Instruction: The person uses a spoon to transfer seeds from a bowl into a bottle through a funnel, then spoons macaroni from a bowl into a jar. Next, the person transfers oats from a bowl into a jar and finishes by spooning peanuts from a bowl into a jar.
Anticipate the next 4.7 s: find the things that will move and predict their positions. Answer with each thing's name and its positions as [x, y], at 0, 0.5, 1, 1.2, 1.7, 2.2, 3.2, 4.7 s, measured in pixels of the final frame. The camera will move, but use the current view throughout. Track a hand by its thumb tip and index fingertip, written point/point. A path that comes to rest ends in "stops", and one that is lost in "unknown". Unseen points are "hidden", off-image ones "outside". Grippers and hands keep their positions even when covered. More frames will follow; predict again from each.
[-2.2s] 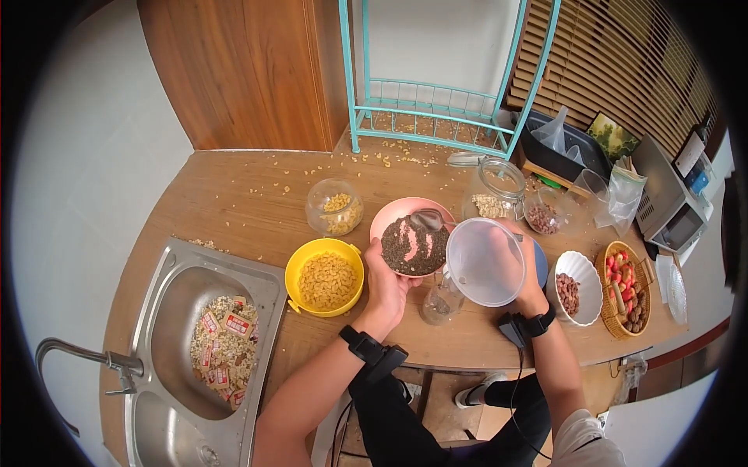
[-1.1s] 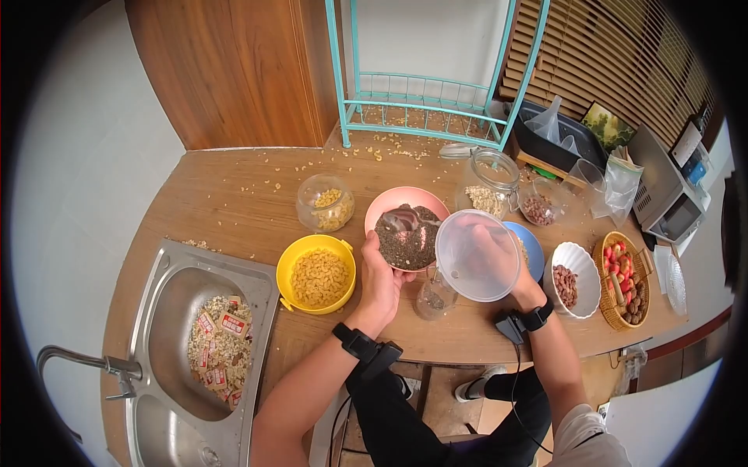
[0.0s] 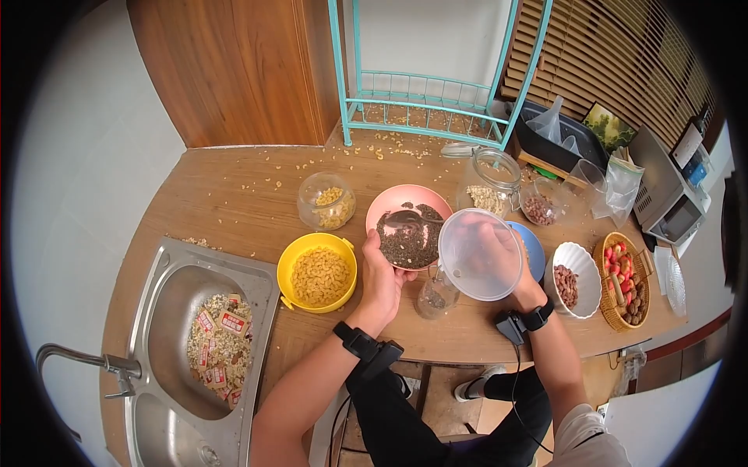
metal spoon: [437, 222] [438, 242] [436, 248] [436, 242] [434, 233] [437, 223] stops
right hand: [481, 226]/[460, 230] [484, 222]/[464, 232] [483, 228]/[466, 244] [485, 229]/[469, 244] [484, 227]/[470, 237] [489, 222]/[473, 229] [485, 223]/[472, 232] [483, 226]/[469, 237]

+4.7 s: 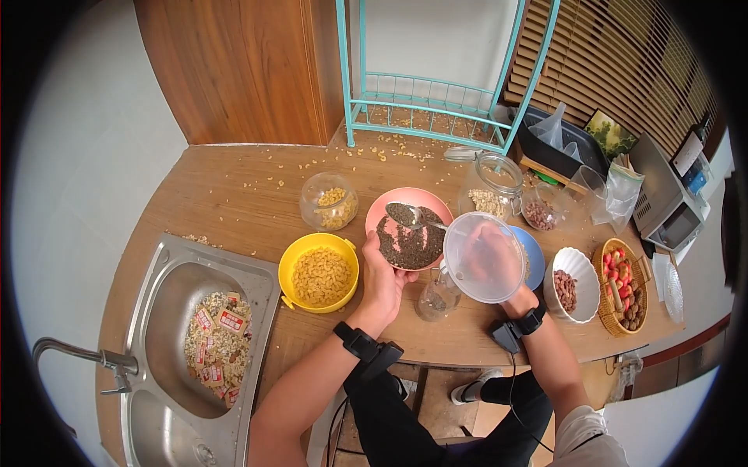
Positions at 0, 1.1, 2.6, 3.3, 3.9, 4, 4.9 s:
metal spoon: [442, 226] [445, 228] [546, 246] [536, 287] [487, 213] [469, 213] [456, 224]
right hand: [485, 229]/[471, 240] [494, 227]/[479, 239] [609, 261]/[587, 273] [567, 342]/[558, 337] [530, 222]/[509, 221] [508, 219]/[488, 224] [491, 217]/[472, 232]

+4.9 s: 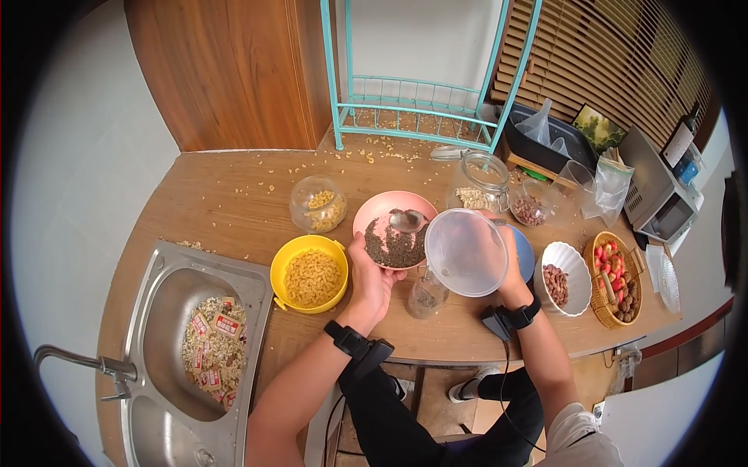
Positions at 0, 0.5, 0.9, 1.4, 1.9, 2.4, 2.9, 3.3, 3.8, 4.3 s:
metal spoon: [442, 222] [440, 211] [429, 234] [433, 241] [430, 247] [431, 234] [432, 228] [433, 228] [434, 229] [446, 213]
right hand: [477, 214]/[459, 229] [469, 225]/[460, 218] [465, 230]/[448, 238] [481, 215]/[458, 233] [474, 216]/[455, 236] [481, 209]/[457, 227] [483, 210]/[456, 223] unknown

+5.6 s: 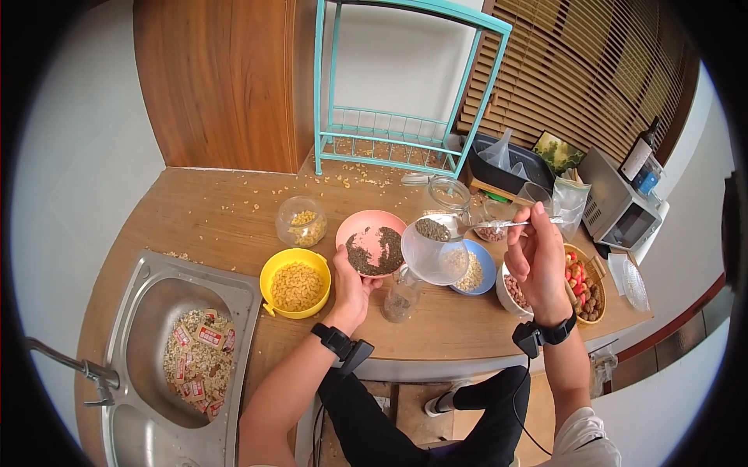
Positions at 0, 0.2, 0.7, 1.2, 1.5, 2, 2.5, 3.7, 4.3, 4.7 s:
metal spoon: [483, 225] [486, 234] [490, 242] [502, 239] [481, 210] [427, 222] [421, 234] [406, 251] [407, 244] [407, 242]
right hand: [542, 206]/[520, 221] [546, 214]/[521, 228] [548, 235]/[519, 245] [561, 253]/[530, 251] [527, 217]/[502, 216] [449, 222]/[434, 230] [442, 237]/[434, 239] [451, 230]/[433, 243] stops

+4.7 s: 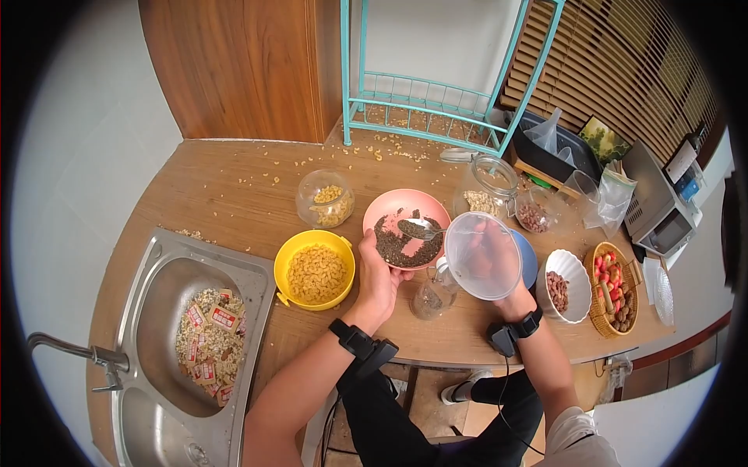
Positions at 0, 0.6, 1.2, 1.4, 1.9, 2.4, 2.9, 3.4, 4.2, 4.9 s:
metal spoon: [445, 229] [446, 227] [447, 227] [451, 227] [489, 205] [533, 208] [549, 239] [550, 247] [541, 214] [459, 206]
right hand: [495, 222]/[475, 229] [496, 222]/[474, 229] [494, 223]/[475, 228] [499, 219]/[479, 228] [540, 199]/[522, 207] [595, 201]/[575, 210] [612, 233]/[585, 243] [611, 253]/[579, 257] [601, 223]/[572, 223] [504, 203]/[480, 208]

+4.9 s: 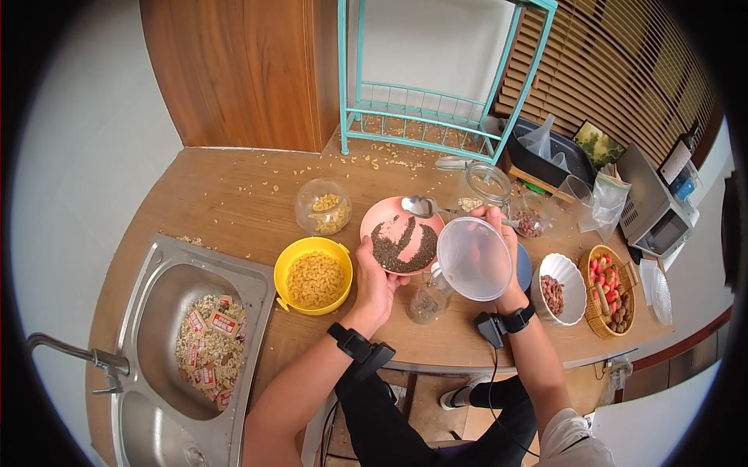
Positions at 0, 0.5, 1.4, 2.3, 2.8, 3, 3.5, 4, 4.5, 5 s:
metal spoon: [453, 212] [444, 224] [431, 250] [433, 237] [433, 236] [434, 233] [437, 232] [449, 228] [443, 232] [440, 235]
right hand: [496, 209]/[473, 214] [486, 224]/[465, 233] [473, 231]/[456, 246] [476, 229]/[461, 238] [478, 228]/[461, 238] [481, 226]/[460, 237] [481, 226]/[460, 237] [501, 215]/[477, 227] [495, 223]/[473, 230] [492, 227]/[468, 237]

